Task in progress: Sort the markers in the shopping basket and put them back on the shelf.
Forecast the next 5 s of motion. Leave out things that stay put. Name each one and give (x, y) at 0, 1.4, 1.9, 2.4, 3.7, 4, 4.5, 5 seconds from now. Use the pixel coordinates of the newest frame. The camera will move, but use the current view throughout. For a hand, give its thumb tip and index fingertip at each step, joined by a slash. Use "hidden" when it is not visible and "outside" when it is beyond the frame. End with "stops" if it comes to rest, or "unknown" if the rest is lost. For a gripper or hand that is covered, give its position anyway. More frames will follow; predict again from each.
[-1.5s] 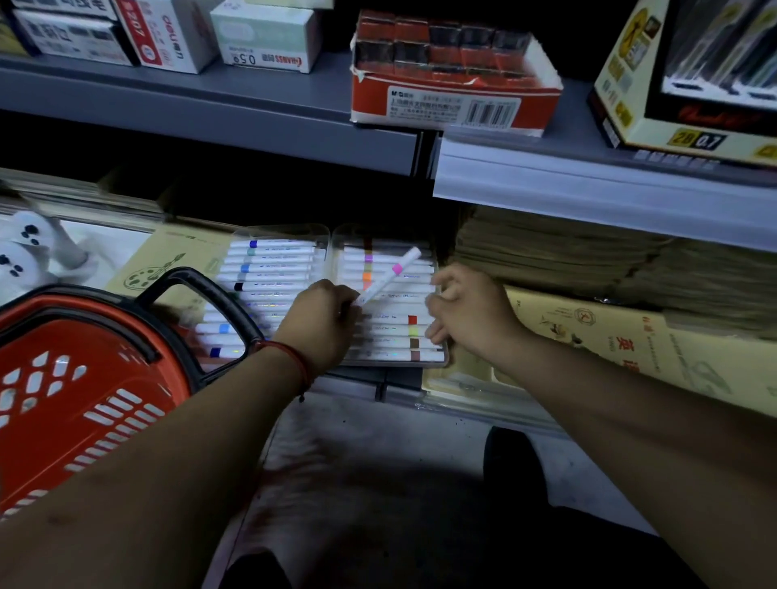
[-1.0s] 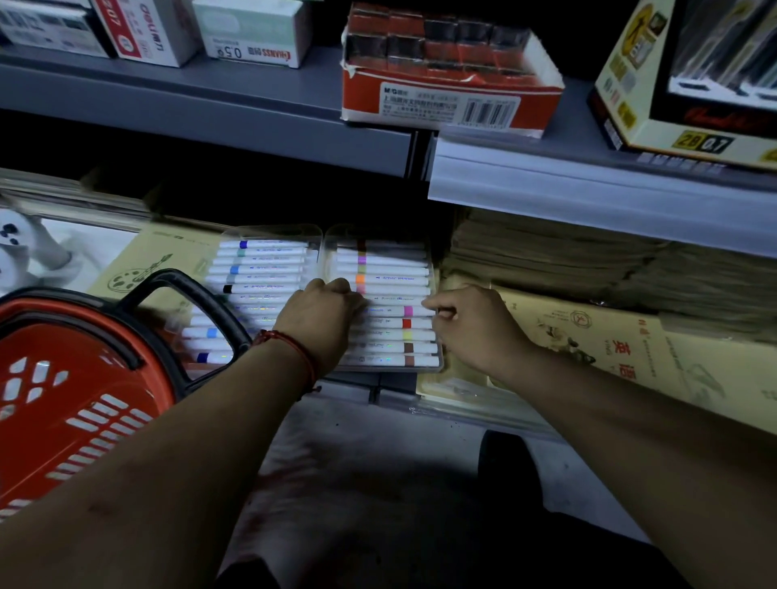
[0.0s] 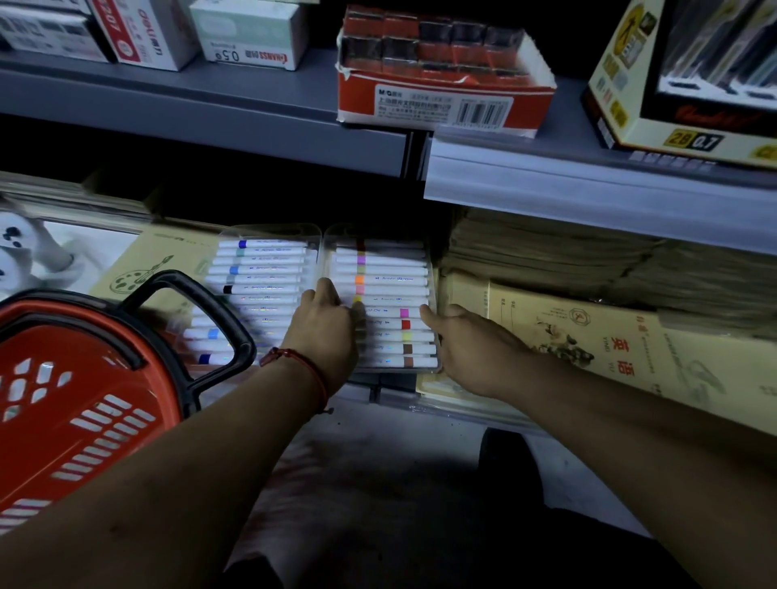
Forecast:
white marker with yellow band: (382, 300) (383, 294) (370, 252) (254, 264) (281, 263) (363, 276) (375, 288) (383, 290)
left hand: (340, 327)/(353, 304) (331, 295)/(340, 282) (321, 279)/(330, 271) (309, 300)/(320, 297) (264, 279)/(270, 272) (319, 280)/(330, 270) (352, 300)/(356, 284) (350, 298)/(348, 286)
right hand: (446, 346)/(421, 299) (421, 327)/(428, 290) (419, 329)/(427, 294) (420, 325)/(428, 292) (415, 328)/(412, 294) (406, 298)/(410, 262) (422, 287)/(423, 288) (433, 298)/(429, 286)

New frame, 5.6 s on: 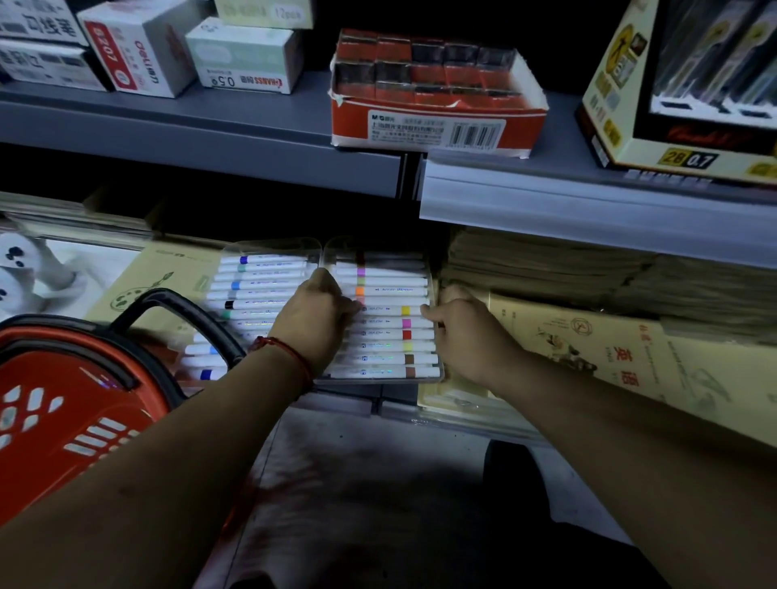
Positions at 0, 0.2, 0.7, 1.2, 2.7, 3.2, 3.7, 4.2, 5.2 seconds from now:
white marker with light pink band: (384, 300) (384, 300) (384, 300) (382, 300) (358, 290) (369, 292) (388, 297) stops
left hand: (351, 311)/(356, 305) (346, 328)/(348, 332) (325, 321)/(345, 299) (336, 305)/(337, 294) (353, 286)/(356, 299) (349, 299)/(353, 290) (374, 288)/(391, 278) (365, 322)/(384, 293) (337, 300)/(335, 276)
right hand: (441, 330)/(423, 316) (445, 340)/(426, 325) (441, 331)/(425, 314) (416, 329)/(427, 299) (392, 313)/(389, 317) (445, 314)/(430, 291) (434, 324)/(420, 284) (432, 326)/(417, 289) (445, 336)/(434, 326)

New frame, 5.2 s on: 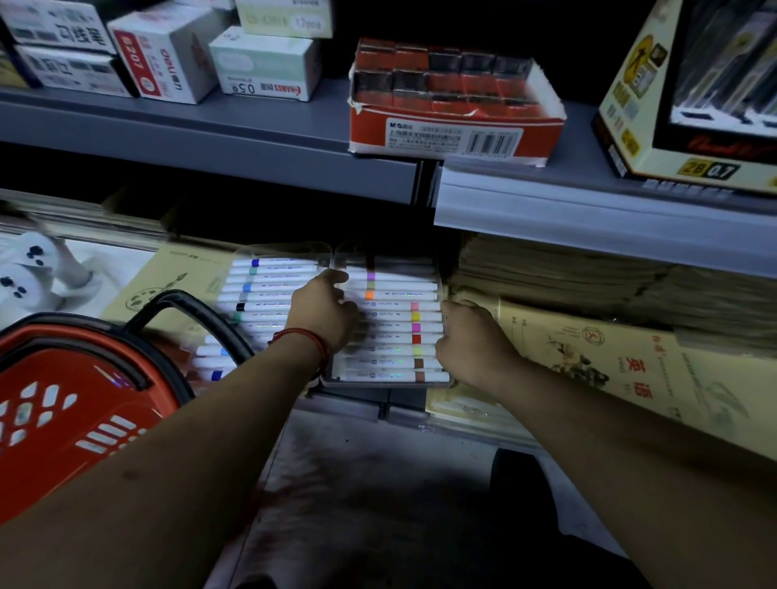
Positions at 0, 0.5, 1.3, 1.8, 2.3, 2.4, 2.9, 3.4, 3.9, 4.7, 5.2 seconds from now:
white marker with bright orange band: (391, 295) (379, 260) (377, 291) (371, 287) (397, 287) (398, 291) (394, 292) (390, 294) (392, 319) stops
white marker with gray-green band: (391, 285) (391, 285) (391, 285) (391, 285) (391, 285) (391, 285) (391, 285) (391, 285) (391, 285) (399, 309) (398, 294)
clear plastic marker case: (328, 316) (328, 316) (328, 316) (328, 316) (328, 316) (328, 316) (328, 316) (328, 316) (325, 337) stops
left hand: (348, 304)/(346, 280) (345, 268)/(348, 268) (332, 294)/(341, 293) (376, 292)/(380, 299) (387, 286)/(386, 283) (389, 291)/(387, 285) (378, 292)/(387, 293) (365, 315)/(377, 304) (351, 323)/(350, 298) (366, 306)/(356, 300) (378, 288)/(381, 296)
right hand: (455, 343)/(444, 332) (452, 339)/(443, 312) (411, 301)/(411, 304) (393, 326)/(387, 324) (458, 318)/(441, 277) (455, 319)/(435, 279) (454, 325)/(430, 278) (440, 321)/(430, 286) (440, 345)/(434, 314) (419, 346)/(414, 313) (416, 308)/(411, 292)

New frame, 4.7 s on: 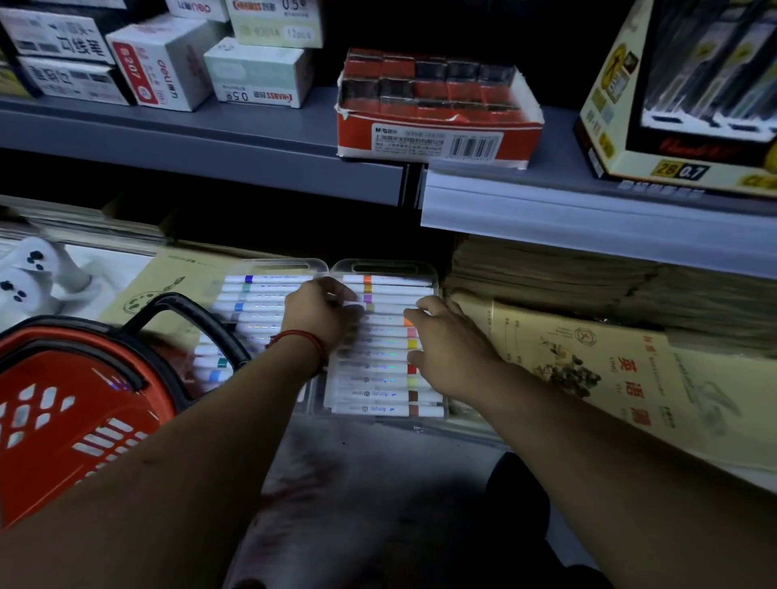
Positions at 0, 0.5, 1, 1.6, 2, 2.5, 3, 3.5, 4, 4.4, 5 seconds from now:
white marker with gray-green band: (388, 308) (389, 295) (406, 267) (387, 308) stops
white marker with purple band: (388, 299) (388, 299) (388, 299) (388, 299) (388, 299) (388, 299) (383, 293) (372, 289) (357, 278) (379, 291) (390, 298)
left hand: (360, 308)/(350, 302) (371, 290)/(375, 297) (373, 312)/(375, 293) (352, 307)/(359, 296) (345, 311)/(358, 306) (342, 313)/(350, 302) (359, 299)/(355, 291) (334, 272)/(325, 303) (376, 297)/(373, 304) (361, 297)/(366, 303) (379, 291)/(371, 294)
right hand: (412, 347)/(407, 314) (409, 310)/(405, 294) (396, 288)/(397, 298) (450, 311)/(433, 291) (450, 332)/(425, 300) (447, 341)/(424, 301) (435, 338)/(423, 297) (420, 304)/(427, 281) (383, 318)/(391, 324) (448, 312)/(444, 284) (442, 333)/(422, 290)

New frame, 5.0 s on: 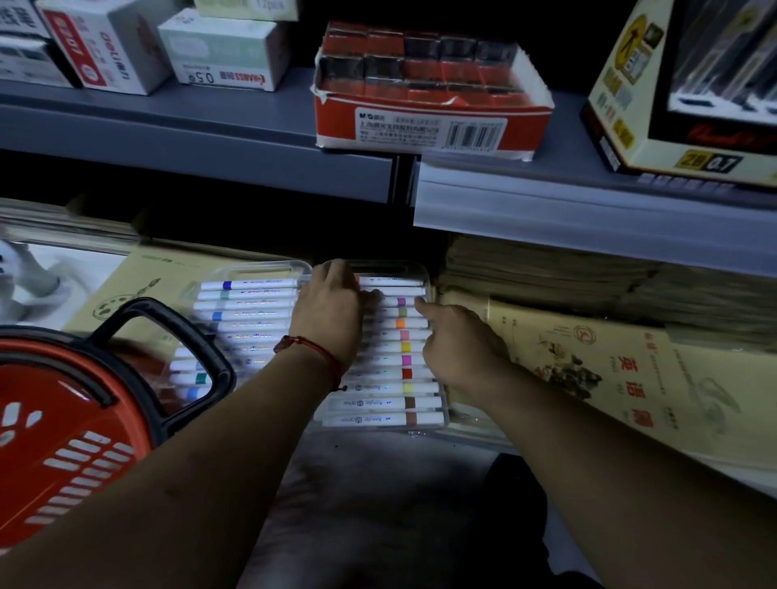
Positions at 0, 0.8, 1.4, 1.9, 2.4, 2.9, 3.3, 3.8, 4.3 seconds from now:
white marker with ochre band: (378, 291) (378, 291) (378, 291) (378, 291) (378, 291) (380, 291) (359, 295) (360, 289) (374, 281)
left hand: (369, 292)/(362, 294) (346, 319)/(355, 312) (321, 298)/(332, 285) (326, 289)/(324, 281) (333, 300)/(338, 284) (357, 296)/(350, 289) (314, 282)/(309, 308) (342, 287)/(346, 296) (357, 294)/(356, 295)
right hand: (436, 335)/(415, 290) (435, 338)/(417, 288) (442, 328)/(428, 321) (441, 332)/(428, 328) (438, 329)/(430, 314) (420, 318)/(436, 301) (417, 315)/(429, 287) (389, 313)/(393, 327) (416, 314)/(409, 288)

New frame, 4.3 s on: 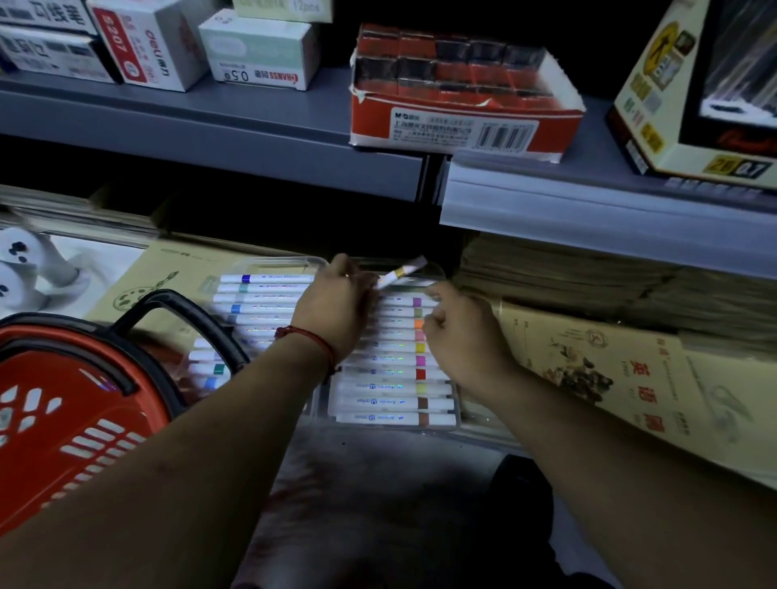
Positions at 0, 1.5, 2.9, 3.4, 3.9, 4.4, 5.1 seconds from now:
white marker with ochre band: (388, 279) (399, 293) stops
left hand: (372, 291)/(371, 292) (353, 289)/(344, 267) (348, 280)/(357, 281) (382, 285)/(387, 294) (383, 284)/(384, 271) (372, 281)/(387, 267) (380, 293)/(379, 291)
right hand: (431, 313)/(423, 287) (444, 328)/(445, 309) (415, 309)/(409, 299) (406, 327)/(401, 340) (441, 320)/(445, 273) (435, 322)/(444, 266) (433, 320)/(441, 272)

